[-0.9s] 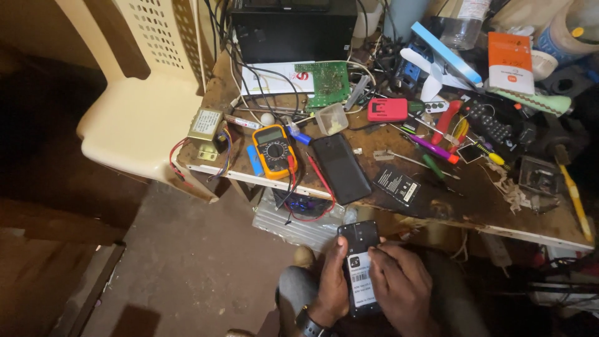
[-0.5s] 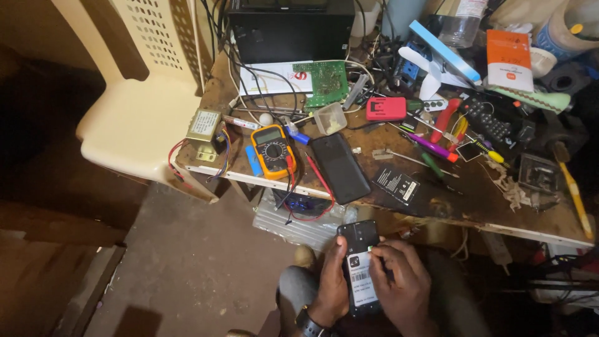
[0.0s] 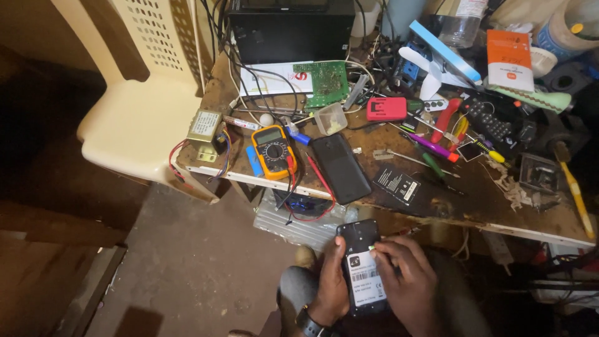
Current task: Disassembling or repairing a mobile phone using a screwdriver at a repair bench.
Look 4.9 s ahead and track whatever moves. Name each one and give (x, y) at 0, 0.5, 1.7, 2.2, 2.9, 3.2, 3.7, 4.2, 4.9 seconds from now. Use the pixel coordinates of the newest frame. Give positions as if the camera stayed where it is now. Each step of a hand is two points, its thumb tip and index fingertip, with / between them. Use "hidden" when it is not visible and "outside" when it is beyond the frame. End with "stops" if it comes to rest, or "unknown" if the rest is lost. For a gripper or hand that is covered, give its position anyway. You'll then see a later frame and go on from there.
flat black phone battery: (397, 184) (397, 184) (397, 184) (397, 184) (397, 184) (397, 184) (397, 184) (397, 184) (426, 197)
left hand: (338, 240)/(362, 236) (335, 239)/(373, 240) (336, 240)/(372, 237) (335, 240)/(361, 235) (340, 242)/(371, 240) (340, 240)/(374, 237) (341, 239)/(366, 238) (327, 230)/(376, 234) (325, 234)/(367, 227)
right hand: (376, 254)/(375, 248) (379, 258)/(377, 253) (379, 261)/(375, 255) (377, 262)/(372, 254) (380, 256)/(380, 251) (382, 254)/(378, 250) (379, 250)/(377, 247) (396, 218)/(395, 210) (437, 205)/(432, 199)

